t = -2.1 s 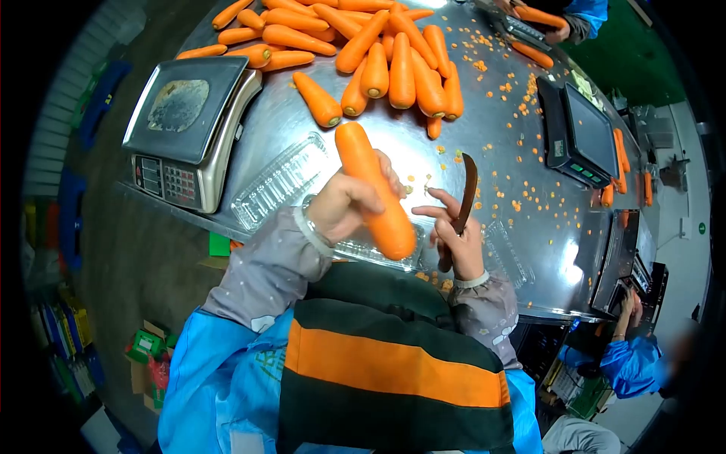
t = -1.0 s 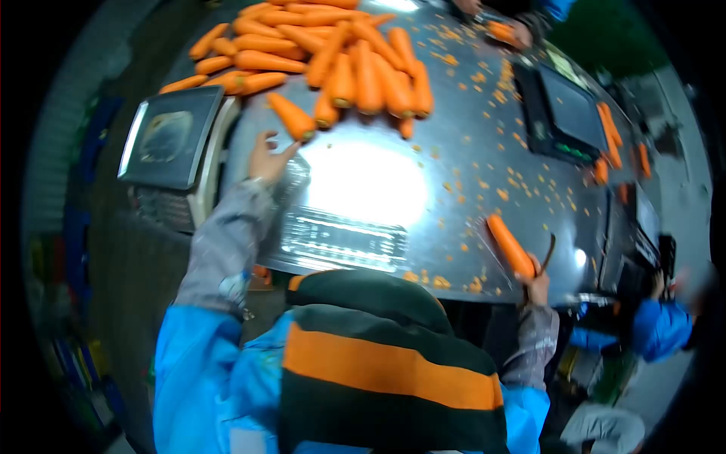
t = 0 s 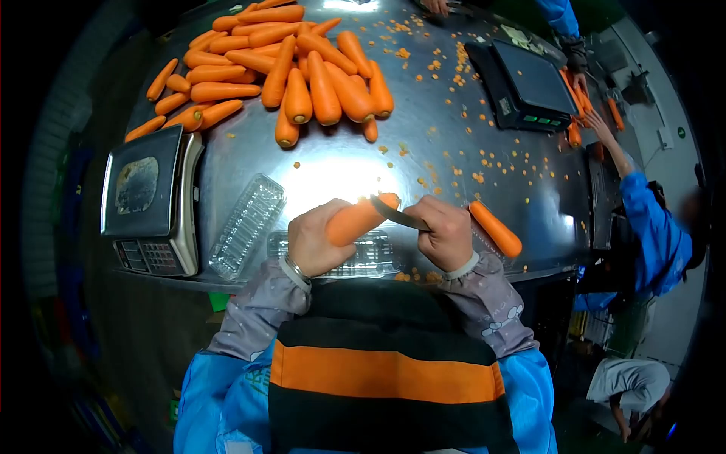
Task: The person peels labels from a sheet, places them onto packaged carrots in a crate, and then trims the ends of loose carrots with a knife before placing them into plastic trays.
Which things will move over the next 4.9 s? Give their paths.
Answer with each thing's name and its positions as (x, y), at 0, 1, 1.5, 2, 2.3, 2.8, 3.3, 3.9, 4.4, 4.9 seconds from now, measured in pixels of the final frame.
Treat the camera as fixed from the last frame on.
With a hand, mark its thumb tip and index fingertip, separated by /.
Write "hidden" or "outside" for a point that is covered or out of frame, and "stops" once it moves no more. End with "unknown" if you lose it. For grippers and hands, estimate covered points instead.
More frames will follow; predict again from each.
curved knife: (403, 218) (433, 230) (443, 235) (435, 202) (460, 215) (526, 249) (565, 247) (538, 235) (523, 226) (515, 230)
carrot: (496, 229) (496, 229) (496, 229) (496, 229) (496, 229) (496, 229) (496, 229) (502, 225) (506, 224) (512, 224)
carrot: (361, 219) (138, 199) (146, 166) (206, 152) (380, 202) (475, 235) (547, 251) (489, 224) (493, 226) (500, 231)
clear plastic tray: (483, 238) (483, 238) (483, 238) (483, 238) (483, 238) (483, 238) (483, 238) (481, 228) (481, 227) (473, 225)
left hand: (349, 240)/(352, 210) (194, 191)/(170, 152) (181, 167)/(163, 138) (180, 136)/(179, 130) (310, 147)/(323, 144) (439, 209)/(453, 171) (412, 201)/(396, 212) (469, 218)/(463, 189) (473, 222)/(464, 197) (466, 227)/(462, 200)
right hand: (422, 219)/(414, 217) (441, 241)/(428, 237) (436, 253)/(425, 250) (408, 230)/(408, 207) (448, 239)/(418, 207) (508, 264)/(498, 236) (552, 258)/(558, 245) (524, 247)/(532, 235) (517, 249)/(526, 231) (515, 250)/(522, 233)

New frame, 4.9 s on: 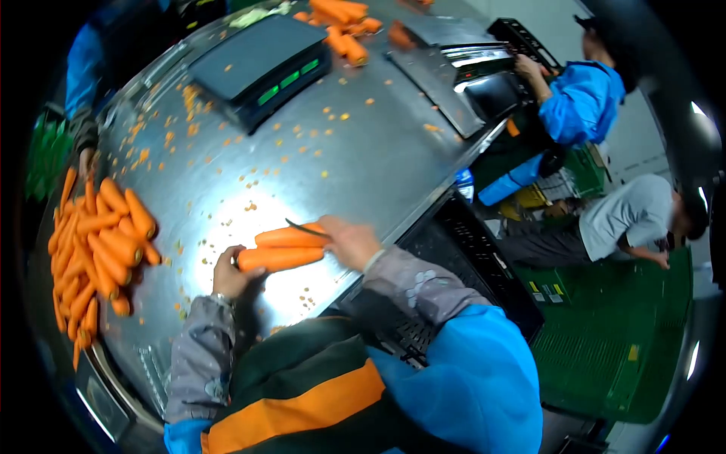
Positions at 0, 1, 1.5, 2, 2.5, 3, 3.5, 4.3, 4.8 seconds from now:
curved knife: (311, 230) (289, 224) (276, 220) (322, 241) (212, 316) (205, 337) (184, 321) (192, 330) (220, 330)
carrot: (292, 236) (363, 122) hidden hidden hidden hidden hidden hidden hidden
carrot: (280, 258) (358, 133) hidden hidden hidden hidden hidden hidden hidden
clear plastic tray: hidden (199, 369) (227, 280) (289, 252) (286, 260) stops
carrot: (109, 260) (109, 260) (109, 260) (110, 260) (165, 355) (169, 366) outside hidden hidden
left hand: (262, 272)/(245, 248) (201, 397)/(198, 396) (197, 335)/(174, 315) (119, 267)/(133, 266) (181, 359)/(169, 348) (192, 384)/(182, 355) outside (96, 364)/(98, 361) (101, 267)/(93, 267)
right hand: (329, 249)/(323, 225) (246, 321)/(241, 316) (265, 249)/(266, 237) (309, 266)/(311, 260) (218, 340)/(210, 342) (202, 342)/(192, 341) (207, 342)/(199, 345) (208, 350)/(201, 352) (227, 347)/(220, 346)

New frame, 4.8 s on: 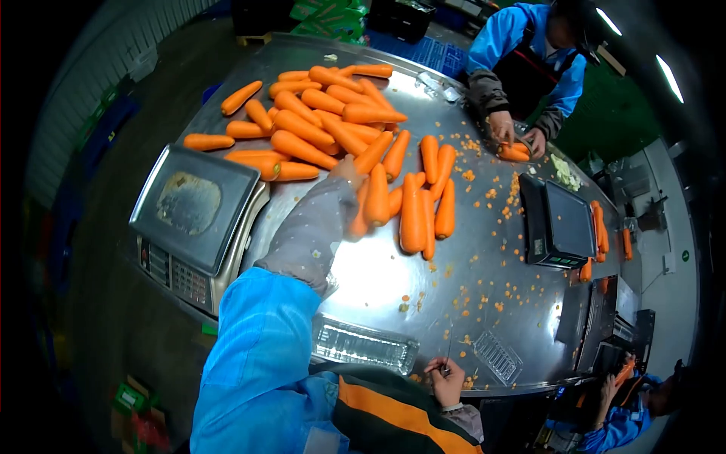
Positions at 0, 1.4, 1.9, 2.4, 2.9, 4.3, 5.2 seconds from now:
curved knife: (447, 358) (456, 339) (504, 346) (526, 363) (541, 386) (523, 359) (544, 357)
carrot: (372, 154) (420, 344) (453, 346) (476, 353) (496, 375) (463, 360) (528, 368)
long carrot: (428, 224) (428, 224) (428, 224) (428, 224) (428, 224) (428, 224) (436, 286)
left hand: (367, 175)/(353, 160) (405, 353)/(406, 338) (394, 216)/(380, 182) (423, 255)/(436, 244) (415, 247)/(415, 212) (323, 244)/(327, 232) (432, 302)/(441, 286)
right hand: (434, 369)/(431, 363) (426, 355)/(432, 334) (473, 348)/(484, 338) (496, 361)/(505, 354) (516, 382)/(522, 376) (494, 361)/(498, 352) (546, 372)/(550, 370)

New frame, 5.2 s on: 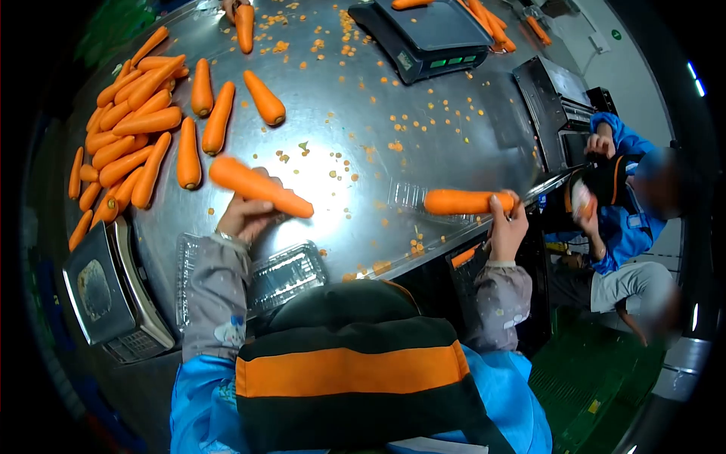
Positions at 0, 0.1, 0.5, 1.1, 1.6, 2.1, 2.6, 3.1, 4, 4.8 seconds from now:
curved knife: (477, 182) (481, 180) (494, 173) (420, 209) (411, 196) (412, 206) (409, 211) (349, 249) (411, 227) (461, 193)
clear plastic tray: (422, 197) (422, 197) (422, 197) (422, 197) (422, 197) (422, 197) (422, 197) (422, 197) (422, 197) (447, 205)
carrot: (468, 202) (467, 198) (436, 188) (438, 209) (438, 209) (438, 209) (438, 209) (438, 209) (438, 209) (450, 195)
long carrot: (260, 187) (267, 213) (284, 235) (309, 237) (259, 213) stops
carrot: (264, 99) (264, 99) (264, 99) (264, 99) (264, 99) (265, 92) (285, 151) (323, 245) (366, 229) (452, 209)
left hand: (268, 207)/(270, 181) (281, 233)/(276, 203) (301, 252)/(294, 223) (296, 235)/(315, 222) (259, 204)/(276, 205) (294, 109)/(247, 94) (278, 138)/(282, 119) (315, 256)/(319, 244) (381, 231)/(377, 212) (411, 212)/(395, 179)
right hand: (496, 197)/(502, 191) (475, 189)/(488, 175) (465, 182)/(472, 177) (384, 242)/(381, 206) (381, 224)/(374, 210) (394, 232)/(388, 229) (391, 232)/(387, 227) (379, 242)/(365, 243) (390, 264)/(383, 224) (464, 211)/(464, 192)

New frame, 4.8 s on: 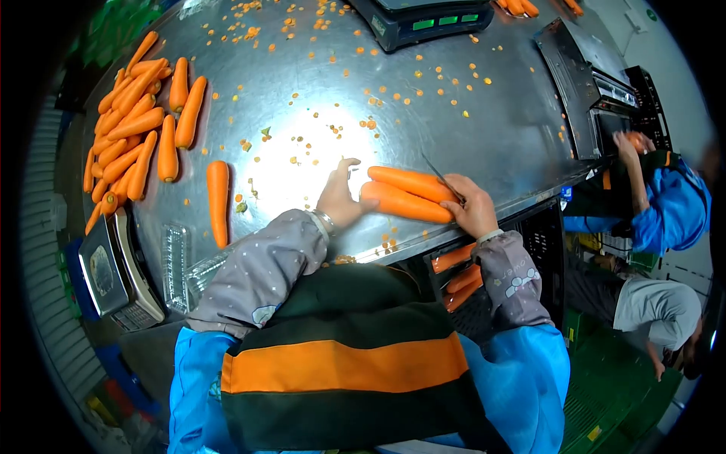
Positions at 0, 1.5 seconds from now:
curved knife: (442, 179) (209, 220)
clear plastic tray: (408, 196) (403, 174)
carrot: (413, 184) (415, 160)
long carrot: (218, 202) (208, 183)
carrot: (405, 203) (401, 175)
left hand: (374, 203)/(357, 163) (180, 295)/(169, 286)
right hand: (447, 203)/(446, 179) (197, 202)/(189, 186)

